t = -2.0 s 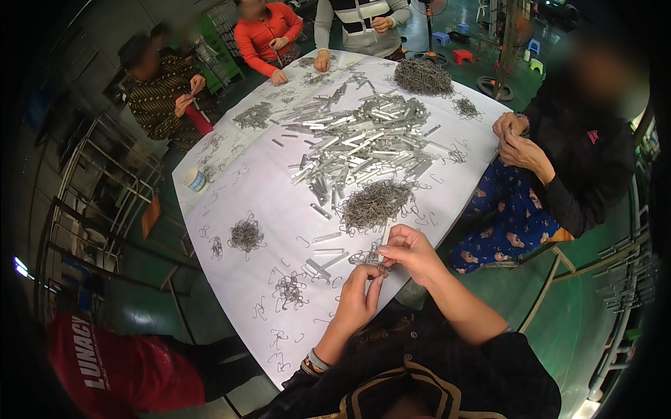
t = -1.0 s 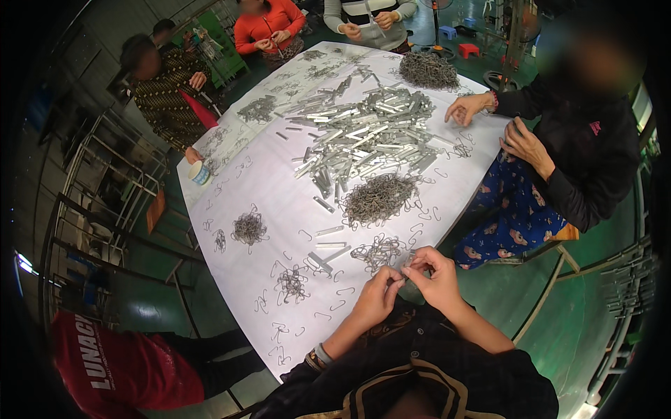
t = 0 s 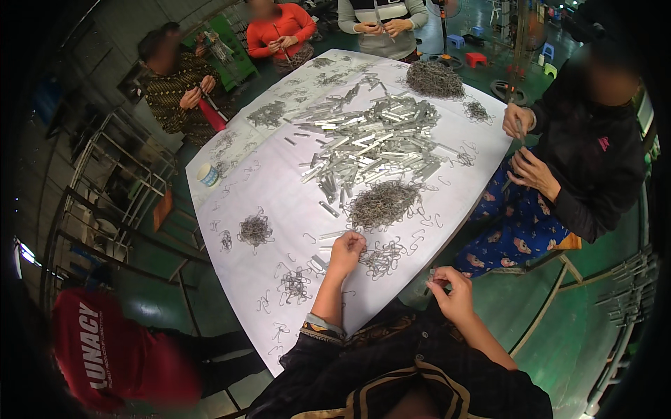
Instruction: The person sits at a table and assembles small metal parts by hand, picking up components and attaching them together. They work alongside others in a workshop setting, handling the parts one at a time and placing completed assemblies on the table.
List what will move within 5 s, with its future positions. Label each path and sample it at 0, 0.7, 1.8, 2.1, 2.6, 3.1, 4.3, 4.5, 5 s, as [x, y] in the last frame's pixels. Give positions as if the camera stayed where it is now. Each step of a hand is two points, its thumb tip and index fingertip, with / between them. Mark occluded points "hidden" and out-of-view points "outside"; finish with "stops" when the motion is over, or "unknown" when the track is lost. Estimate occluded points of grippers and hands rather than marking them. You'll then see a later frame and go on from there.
chain of metal strips and hooks: [430, 282] [425, 288] [419, 284] [419, 282] [417, 284] [411, 294] [420, 307] [424, 307] [425, 288]
flat metal strip: [431, 278] [426, 285] [422, 281] [421, 280] [418, 283] hidden hidden hidden hidden
flat metal strip: [331, 235] [331, 235] [331, 235] [331, 235] [331, 235] [331, 235] [350, 241] [383, 231] [442, 253]
wire S-hook: [363, 247] [360, 249] [412, 285] [414, 282] [413, 281] hidden hidden hidden hidden
left hand: [362, 242]/[361, 241] [364, 248]/[362, 247] [410, 291]/[410, 288] [409, 290]/[409, 286] [409, 287]/[407, 283] [410, 292]/[410, 287] [419, 313]/[419, 311] [421, 311]/[423, 307] [422, 292]/[422, 289]
right hand: [429, 284]/[434, 278] [427, 288]/[432, 284] [424, 290]/[429, 285] [423, 289]/[427, 283] [420, 293]/[424, 284] [417, 299]/[419, 290] [363, 247]/[365, 243] [387, 247]/[389, 244] [432, 268]/[431, 263]

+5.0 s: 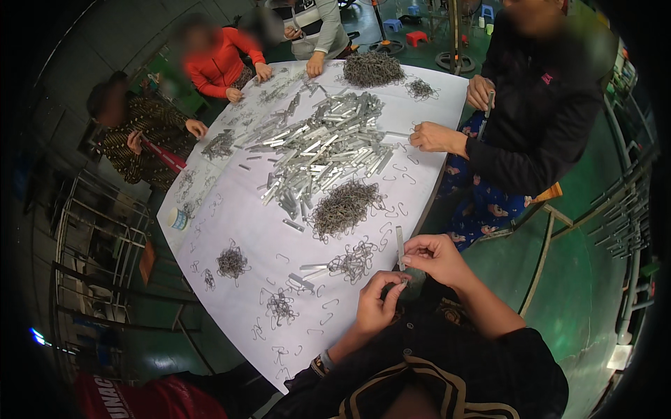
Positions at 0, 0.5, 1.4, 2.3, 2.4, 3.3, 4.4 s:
chain of metal strips and hooks: [403, 281] [402, 282] [403, 274] [396, 272] [392, 274] [391, 280] [388, 295]
flat metal strip: [399, 246] [396, 253] [402, 269] [394, 269] [391, 270] hidden hidden
wire S-hook: hidden hidden hidden [354, 266] [364, 267] [393, 269] hidden
left hand: [401, 285]/[399, 282] [399, 285]/[396, 283] [390, 279]/[388, 273] [352, 261]/[351, 261] [363, 269]/[362, 268] [387, 286]/[385, 283] [385, 299]/[383, 297]
right hand: [403, 259]/[401, 254] [402, 269]/[399, 261] [409, 276]/[411, 270] [400, 278]/[401, 272] [397, 279]/[399, 273] [397, 265]/[395, 257] [329, 267]/[327, 261]

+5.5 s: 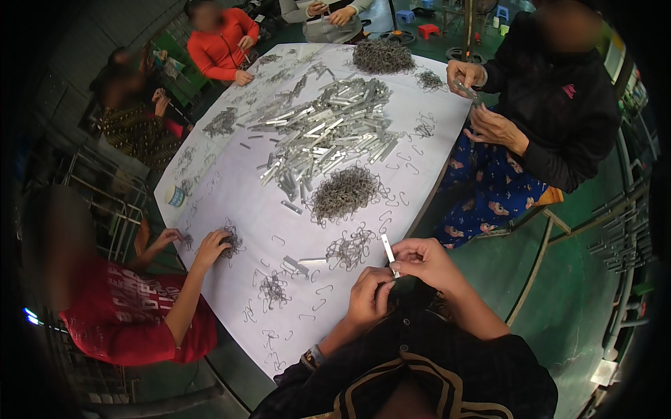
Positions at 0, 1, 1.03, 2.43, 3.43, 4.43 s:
chain of metal strips and hooks: [395, 273] [401, 262] [402, 262] [384, 268] [389, 264] [397, 259]
flat metal strip: [388, 249] [400, 260] [401, 259] [382, 268] hidden hidden
left hand: [391, 282]/[389, 278] [359, 241]/[360, 237] [360, 242]/[360, 238] [373, 262]/[373, 259] [385, 261]/[387, 258] [399, 263]/[403, 258]
right hand: [392, 268]/[387, 255] [404, 268]/[405, 258] [405, 268]/[406, 258] [392, 281]/[391, 270] [388, 273]/[392, 264] [394, 266]/[396, 258]

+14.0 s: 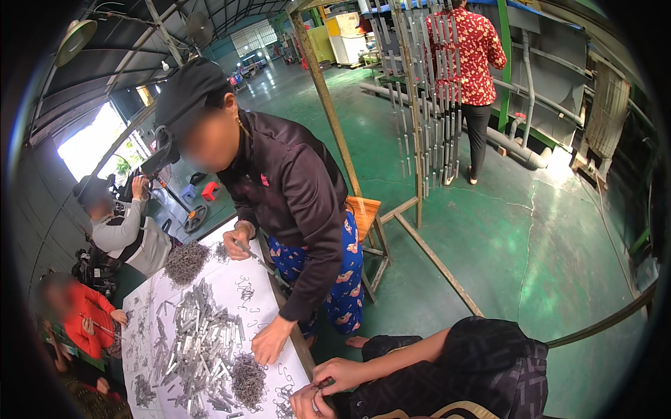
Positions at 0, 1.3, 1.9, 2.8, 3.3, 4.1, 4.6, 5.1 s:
chain of metal strips and hooks: [318, 389] [311, 384] [332, 364] [319, 344] [312, 334] [320, 339] [317, 339] [313, 338]
left hand: [316, 392]/[317, 389] [318, 377]/[315, 376] [315, 357]/[311, 354] [295, 325]/[289, 326] [289, 330]/[288, 326] [307, 338]/[306, 336] [305, 341]/[303, 339] [315, 344]/[312, 342]
right hand: [323, 394]/[318, 387] [644, 166]/[624, 77] unknown

